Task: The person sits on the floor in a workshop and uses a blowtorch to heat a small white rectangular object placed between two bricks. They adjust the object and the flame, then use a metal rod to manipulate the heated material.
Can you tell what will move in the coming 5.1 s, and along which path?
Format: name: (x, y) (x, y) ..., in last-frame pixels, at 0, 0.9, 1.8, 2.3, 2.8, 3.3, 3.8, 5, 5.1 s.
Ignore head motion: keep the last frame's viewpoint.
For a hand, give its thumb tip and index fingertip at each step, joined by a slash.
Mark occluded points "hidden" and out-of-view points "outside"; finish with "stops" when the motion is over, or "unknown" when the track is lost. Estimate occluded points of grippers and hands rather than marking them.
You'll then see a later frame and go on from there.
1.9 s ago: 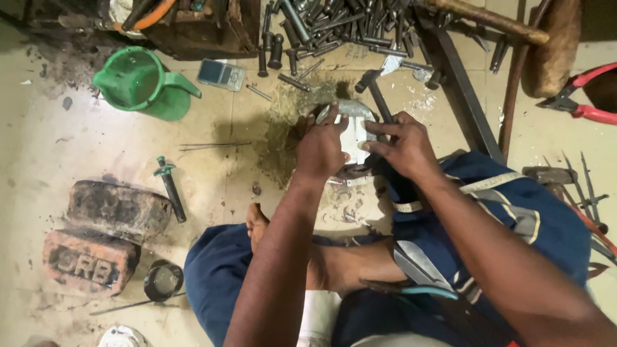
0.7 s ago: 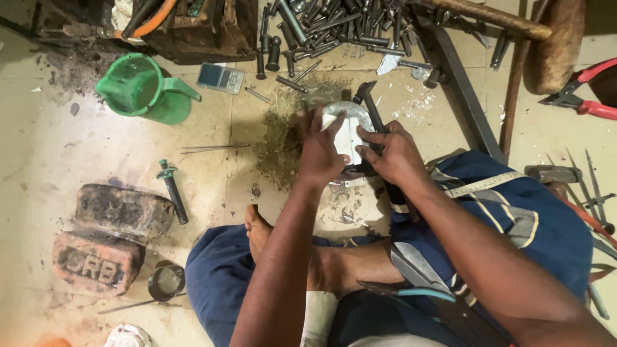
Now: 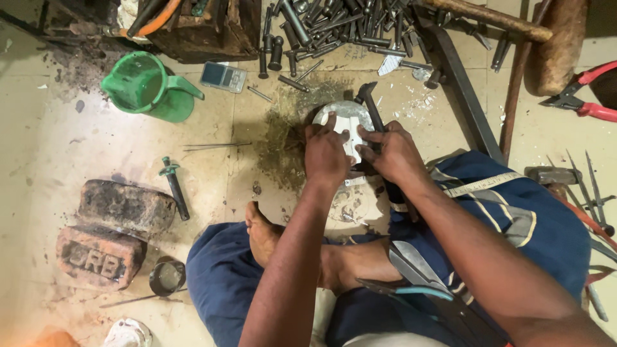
small dark metal hammer: (383, 135) (383, 135) (383, 135) (390, 206) (384, 196) (385, 193) (384, 200) stops
left hand: (348, 160)/(347, 136) (347, 158)/(345, 113) (348, 156)/(347, 123) (357, 162)/(346, 118) (355, 146)/(345, 117) (350, 131)/(347, 118) (349, 132)/(349, 118) (348, 123)/(339, 115) (347, 121)/(342, 121)
right hand: (360, 151)/(361, 129) (360, 152)/(359, 128) (360, 151)/(359, 125) (385, 192)/(394, 164) (378, 192)/(384, 163) (380, 193)/(383, 162) (376, 185)/(380, 154) (382, 183)/(389, 161) (381, 185)/(387, 160)

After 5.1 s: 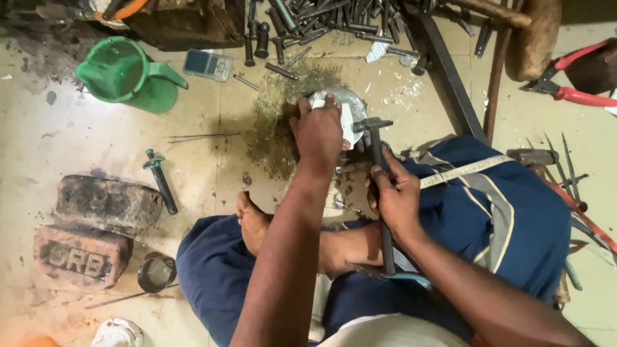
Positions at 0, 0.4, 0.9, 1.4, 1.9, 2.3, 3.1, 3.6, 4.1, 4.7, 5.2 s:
left hand: (339, 111)/(334, 111) (337, 118)/(339, 112) (333, 105)/(348, 95) (332, 120)/(343, 103) (340, 138)/(336, 106) (334, 128)/(338, 98) (336, 141)/(334, 96) (337, 146)/(328, 94) (331, 130)/(326, 101) (332, 148)/(326, 99) (333, 143)/(329, 96)
right hand: (376, 174)/(382, 149) (375, 171)/(384, 147) (375, 172)/(383, 148) (370, 176)/(378, 150) (369, 178)/(376, 149) (373, 173)/(380, 146) (344, 137)/(346, 107) (344, 136)/(348, 110) (348, 137)/(347, 113) (347, 137)/(349, 111) (347, 137)/(348, 116)

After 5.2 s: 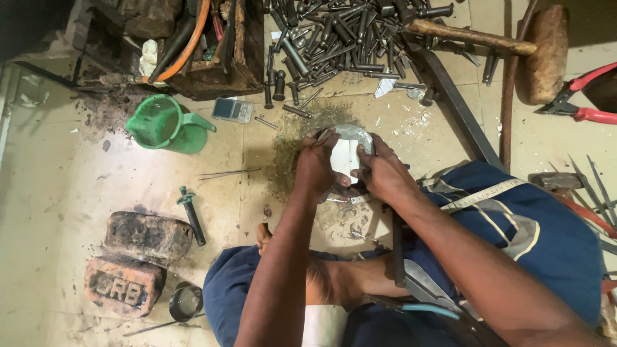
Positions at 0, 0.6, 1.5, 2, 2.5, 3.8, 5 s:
left hand: (343, 177)/(337, 135) (332, 161)/(341, 137) (338, 162)/(349, 152) (341, 154)/(337, 145) (341, 159)/(338, 146) (341, 152)/(348, 143) (333, 156)/(339, 131)
right hand: (356, 172)/(357, 152) (354, 174)/(357, 151) (365, 183)/(348, 173) (371, 183)/(359, 162) (363, 173)/(357, 164) (361, 174)/(355, 166) (376, 175)/(359, 148)

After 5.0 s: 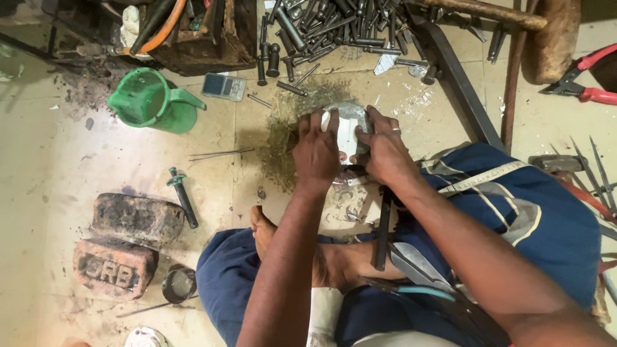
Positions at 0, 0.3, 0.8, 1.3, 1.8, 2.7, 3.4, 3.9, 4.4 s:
small dark metal hammer: (386, 209) (386, 209) (386, 209) (461, 179) (424, 157) (417, 159) (458, 159) (449, 155) (449, 155)
wide silver-white metal sheet: (339, 134) (340, 134) (340, 138) (346, 145) (343, 144) (345, 131) (345, 149) (341, 148) (341, 144)
narrow silver-white metal strip: (353, 140) (352, 140) (353, 141) (357, 147) (354, 145) (361, 132) (359, 152) (355, 149) (356, 146)
left hand: (327, 138)/(334, 110) (333, 141)/(342, 123) (343, 142)/(341, 134) (345, 166)/(345, 131) (349, 163)/(336, 118) (349, 162)/(342, 129) (346, 167)/(343, 128) stops
right hand: (372, 157)/(355, 130) (368, 159)/(354, 130) (365, 160)/(369, 129) (432, 156)/(442, 136) (416, 158)/(398, 137) (408, 167)/(385, 141) (430, 148)/(428, 127) (360, 163)/(360, 143) (360, 160)/(361, 143)

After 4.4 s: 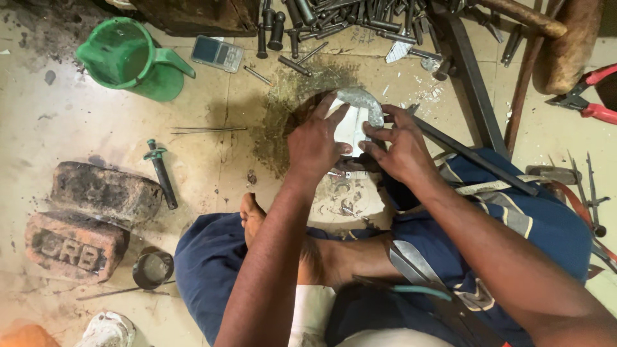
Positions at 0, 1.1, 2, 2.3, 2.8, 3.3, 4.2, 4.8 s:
wide silver-white metal sheet: (345, 127) (345, 129) (342, 133) (319, 161) (324, 324) (315, 342) stops
narrow silver-white metal strip: (361, 131) (359, 132) (357, 136) (363, 123) (359, 291) (353, 316) stops
left hand: (347, 153)/(345, 107) (345, 152)/(347, 108) (328, 124)/(337, 101) (322, 150)/(316, 127) (331, 324)/(307, 281) (320, 345)/(308, 314) (323, 346)/(312, 317) (324, 345)/(314, 319)
right hand: (363, 147)/(365, 128) (362, 148)/(366, 124) (364, 147)/(372, 104) (363, 141)/(369, 115) (369, 296)/(362, 280) (360, 323)/(356, 313) stops

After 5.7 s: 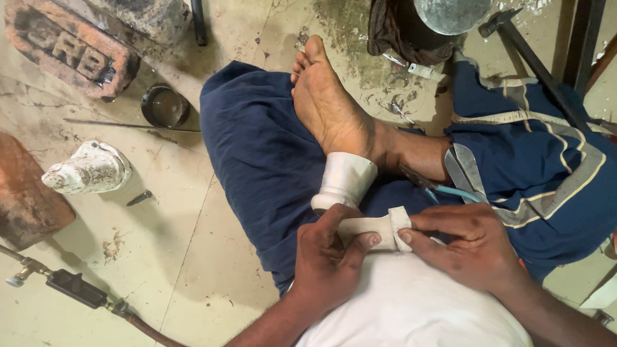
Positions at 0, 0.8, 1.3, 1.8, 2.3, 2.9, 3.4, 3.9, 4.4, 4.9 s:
wide silver-white metal sheet: (367, 233) (367, 235) (365, 228) (363, 225) (363, 224) (362, 224) (359, 221) (357, 221) (357, 222) (346, 220)
narrow silver-white metal strip: (400, 228) (397, 233) (394, 224) (391, 220) (393, 219) (393, 219) (389, 217) (388, 216) (386, 213) (378, 210)
left hand: (372, 236)/(366, 225) (368, 237)/(366, 228) (373, 229)/(365, 209) (372, 226)/(365, 208) (373, 226)/(366, 211) (372, 227)/(367, 214) (369, 223)/(364, 202) (369, 222)/(359, 199) (366, 220)/(355, 192) (357, 217)/(342, 186)
right hand: (407, 238)/(406, 224) (404, 243)/(408, 230) (400, 230)/(398, 228) (397, 227)/(393, 221) (396, 228)/(394, 218) (397, 227)/(394, 218) (394, 224)/(391, 216) (395, 223)/(393, 218) (394, 221)/(385, 209) (390, 222)/(381, 205)

